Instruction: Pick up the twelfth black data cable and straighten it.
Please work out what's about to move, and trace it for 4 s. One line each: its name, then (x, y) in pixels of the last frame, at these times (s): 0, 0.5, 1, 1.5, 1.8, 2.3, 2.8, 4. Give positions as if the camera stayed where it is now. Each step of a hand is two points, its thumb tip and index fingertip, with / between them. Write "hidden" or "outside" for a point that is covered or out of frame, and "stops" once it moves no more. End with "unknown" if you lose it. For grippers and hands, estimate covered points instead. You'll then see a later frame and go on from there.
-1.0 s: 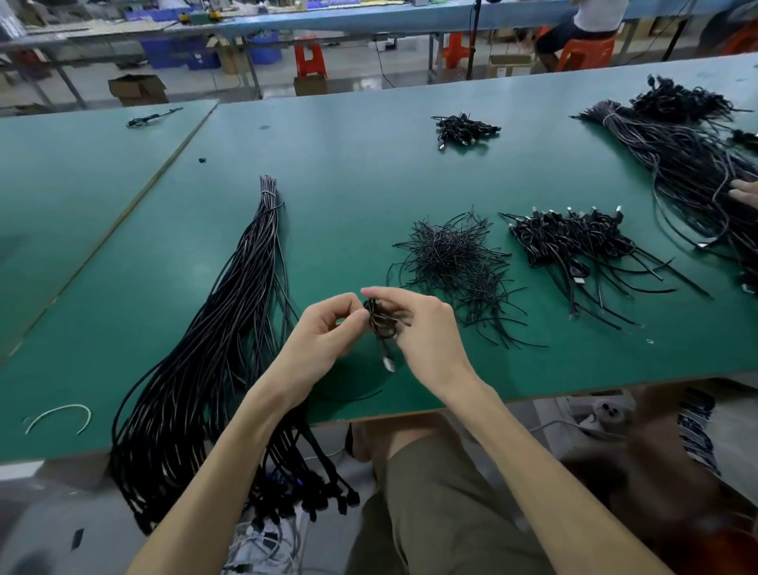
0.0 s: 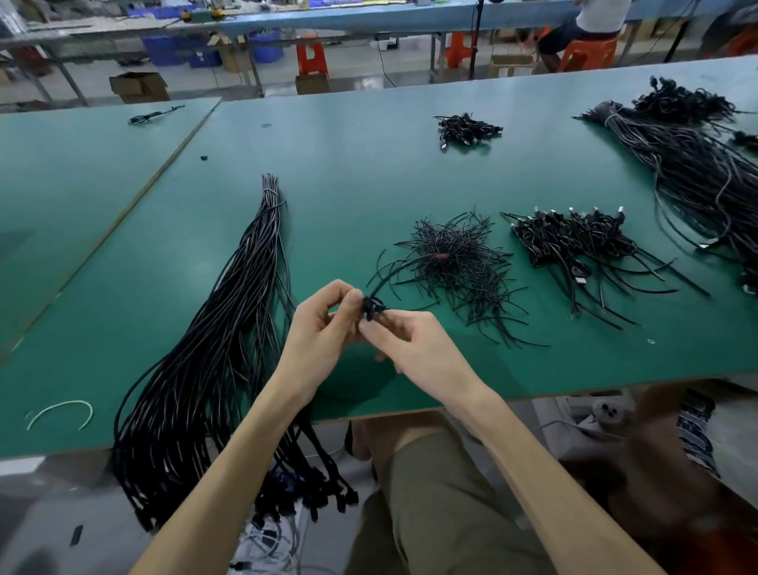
coiled black USB cable: (373, 311) (380, 302) (382, 302) (390, 310) (391, 317) (376, 321) (383, 305) (372, 304)
left hand: (355, 293)/(357, 317) (369, 297)/(366, 319) (368, 301)/(364, 328) (371, 304)/(366, 329) (375, 306)/(370, 333) (362, 299)/(361, 326) (364, 298)/(359, 326) (372, 309)/(368, 335)
right hand: (365, 323)/(354, 330) (373, 325)/(374, 317) (374, 318)/(377, 301) (404, 285)/(379, 299) (393, 292)/(389, 288) (390, 321)/(366, 315) (382, 321)/(371, 331) (383, 295)/(381, 337)

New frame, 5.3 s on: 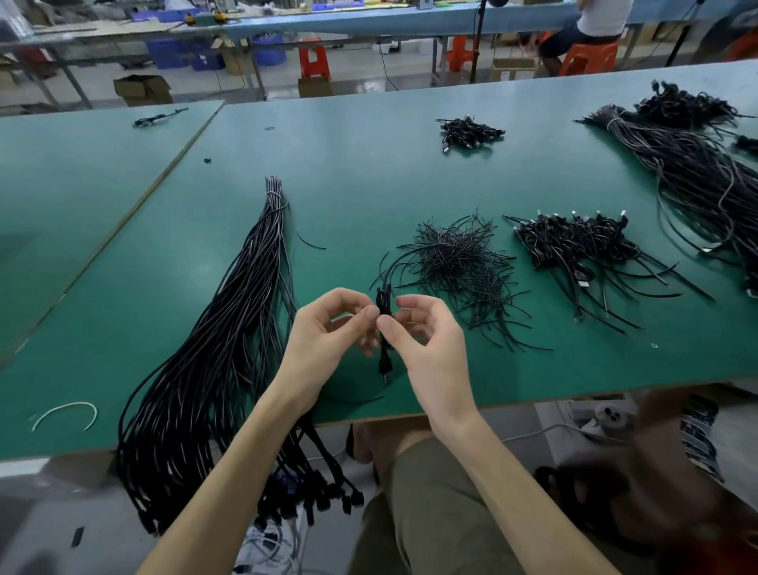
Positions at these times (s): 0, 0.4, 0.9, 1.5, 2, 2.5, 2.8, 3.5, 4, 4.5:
coiled black USB cable: (384, 322) (387, 316) (381, 320) (381, 321) (372, 330) (380, 330) (382, 327) (387, 341) (457, 233) (516, 239)
left hand: (376, 312)/(374, 315) (377, 313)/(384, 313) (372, 322)/(367, 321) (377, 314)/(371, 314) (371, 328)/(365, 317) (382, 323)/(396, 321) (380, 326)/(389, 319) (386, 333)/(392, 344) (458, 225)/(457, 237) (517, 246)/(517, 252)
right hand: (382, 316)/(397, 304) (390, 316)/(396, 307) (384, 319)/(385, 322) (382, 309)/(380, 328) (373, 338)/(367, 344) (382, 333)/(379, 339) (384, 332)/(386, 337) (387, 334)/(397, 314) (421, 315)/(413, 312) (422, 319)/(414, 314)

